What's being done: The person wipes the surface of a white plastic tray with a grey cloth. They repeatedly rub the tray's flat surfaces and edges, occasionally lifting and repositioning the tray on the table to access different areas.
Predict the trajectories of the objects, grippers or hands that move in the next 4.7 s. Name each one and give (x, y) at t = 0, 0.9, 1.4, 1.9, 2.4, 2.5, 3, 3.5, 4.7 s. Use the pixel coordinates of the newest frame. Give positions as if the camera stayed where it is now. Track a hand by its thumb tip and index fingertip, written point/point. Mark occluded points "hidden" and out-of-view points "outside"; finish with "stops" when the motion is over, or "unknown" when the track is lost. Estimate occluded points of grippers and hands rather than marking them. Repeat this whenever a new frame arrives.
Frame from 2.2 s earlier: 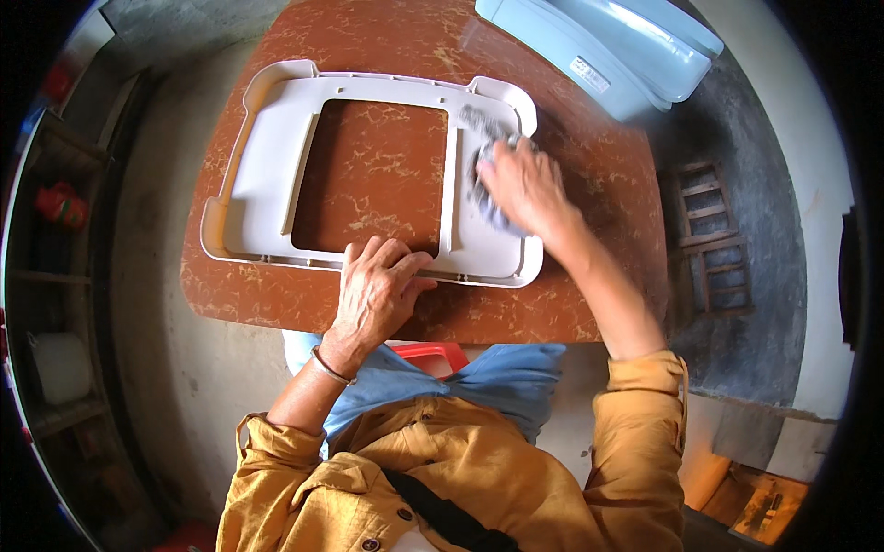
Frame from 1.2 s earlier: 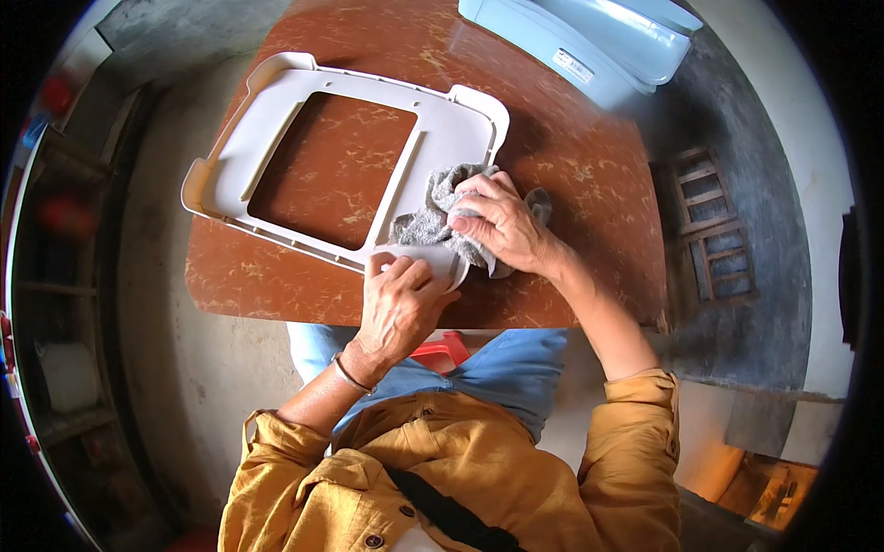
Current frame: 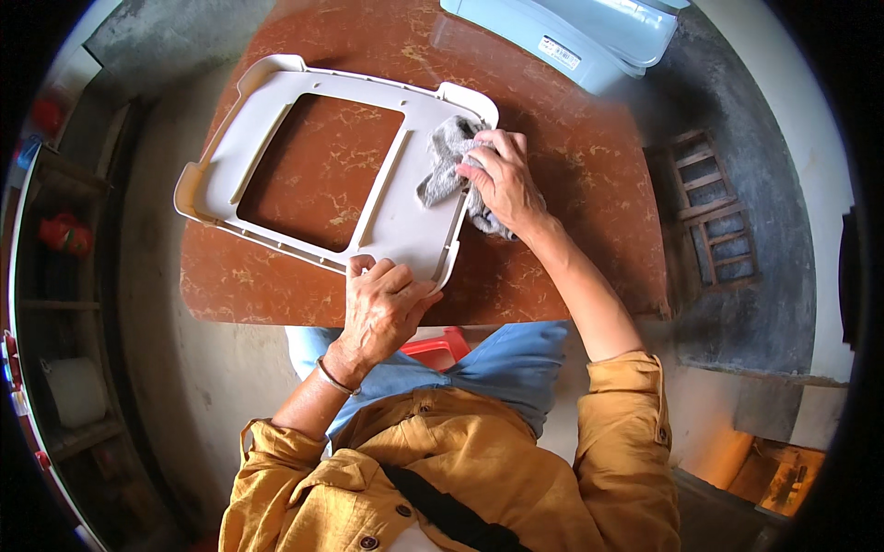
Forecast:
white plastic tray with rectangular opening: (338, 171) (336, 150) (331, 154) (337, 157) (338, 145) (338, 143) (343, 145) (342, 143) hidden
grey cloth: (461, 172) (520, 144) (456, 186) (447, 201) (435, 235) (434, 236) (443, 223) (481, 147) (429, 173)
left hand: (434, 298)/(429, 291) (364, 277)/(376, 257) (378, 252)/(366, 207) (374, 259)/(366, 216) (363, 260)/(342, 200) (376, 264)/(340, 196) (375, 266)/(345, 202) (378, 273)/(345, 203) unknown
right hand: (454, 172)/(467, 156) (533, 94)/(528, 90) (427, 241)/(445, 200) (467, 247)/(461, 208) (426, 262)/(422, 245) (410, 265)/(409, 241) (451, 266)/(431, 254) (486, 129)/(472, 130) (401, 244)/(446, 210)

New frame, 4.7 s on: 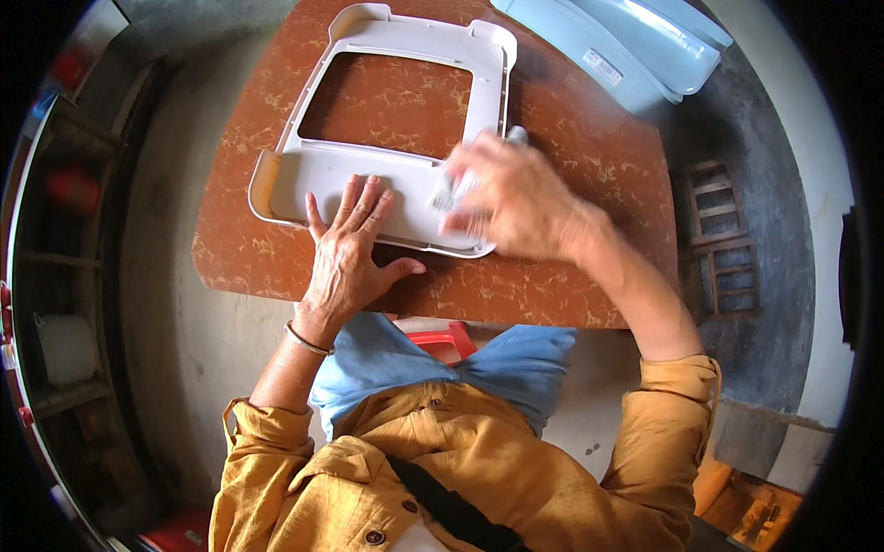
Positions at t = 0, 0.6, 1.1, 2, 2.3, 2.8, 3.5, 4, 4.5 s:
white plastic tray with rectangular opening: hidden (391, 128) (386, 140) (390, 138) (387, 136) (383, 139) (359, 127) (353, 138) (351, 146)
grey cloth: (472, 177) (480, 170) (510, 129) (493, 170) (505, 126) (503, 121) (491, 158) (545, 99) (464, 131)
right hand: (442, 241)/(481, 212) (487, 165)/(477, 166) (505, 115)/(506, 121) (463, 185)/(466, 184) (474, 122)/(478, 122) (482, 104)/(484, 102) (444, 160)/(445, 152) (497, 99)/(503, 71) (448, 120)/(453, 111)

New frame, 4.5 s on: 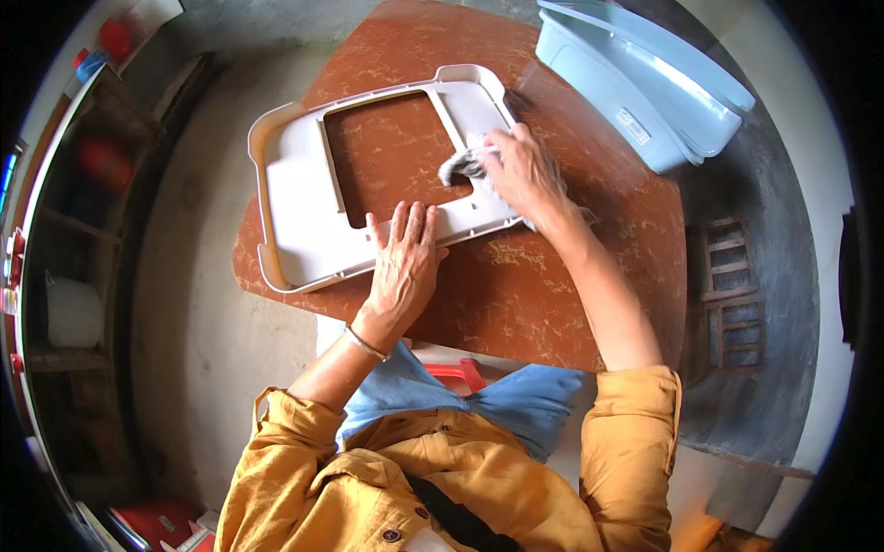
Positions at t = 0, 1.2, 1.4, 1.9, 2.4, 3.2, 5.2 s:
grey cloth: (497, 172) (469, 170) (354, 158) (328, 227) (356, 217) (521, 231) (495, 217)
left hand: (436, 251)/(432, 207) (447, 268)/(444, 224) (448, 268)/(442, 225) (452, 272)/(447, 226) (455, 274)/(447, 242) (448, 272)/(456, 232) (448, 300)/(438, 293)
right hand: (484, 161)/(490, 152) (457, 160)/(449, 150) (325, 141)/(326, 117) (349, 231)/(337, 223) (348, 233)/(337, 219) (539, 238)/(528, 235) (481, 218)/(495, 224)

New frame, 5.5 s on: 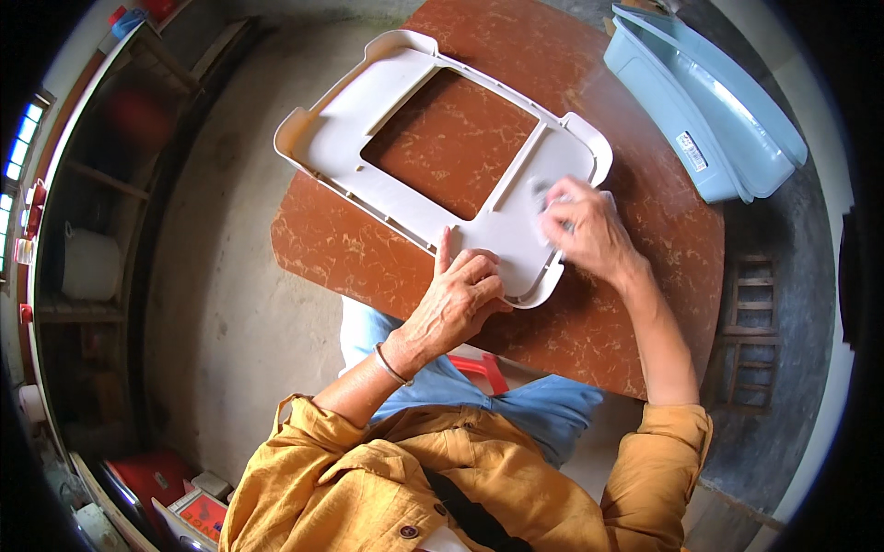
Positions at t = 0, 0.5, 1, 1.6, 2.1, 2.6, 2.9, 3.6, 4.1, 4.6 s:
white plastic tray with rectangular opening: (445, 163) (455, 167) (492, 163) (482, 157) (485, 158) (473, 162) (452, 170) (451, 175) (450, 176) (438, 177)
grey cloth: (564, 218) (586, 213) (571, 257) (655, 236) (591, 244) (604, 266) (600, 274) (601, 277) (564, 248) (568, 233)
left hand: (503, 307)/(496, 300) (491, 309)/(487, 300) (496, 315)/(506, 299) (464, 295)/(478, 262) (448, 278)/(455, 273) (458, 272)/(449, 251) (509, 233)/(514, 211) (496, 229)/(506, 220) (510, 328)/(518, 312) (517, 323)/(524, 308)
right hand: (545, 224)/(558, 233) (571, 196)/(582, 205) (522, 252)/(538, 257) (654, 197)/(654, 202) (570, 217)/(584, 235) (581, 226)/(600, 247) (536, 272)/(549, 273) (525, 284)/(540, 289) (530, 212)/(525, 211) (547, 199)/(557, 193)

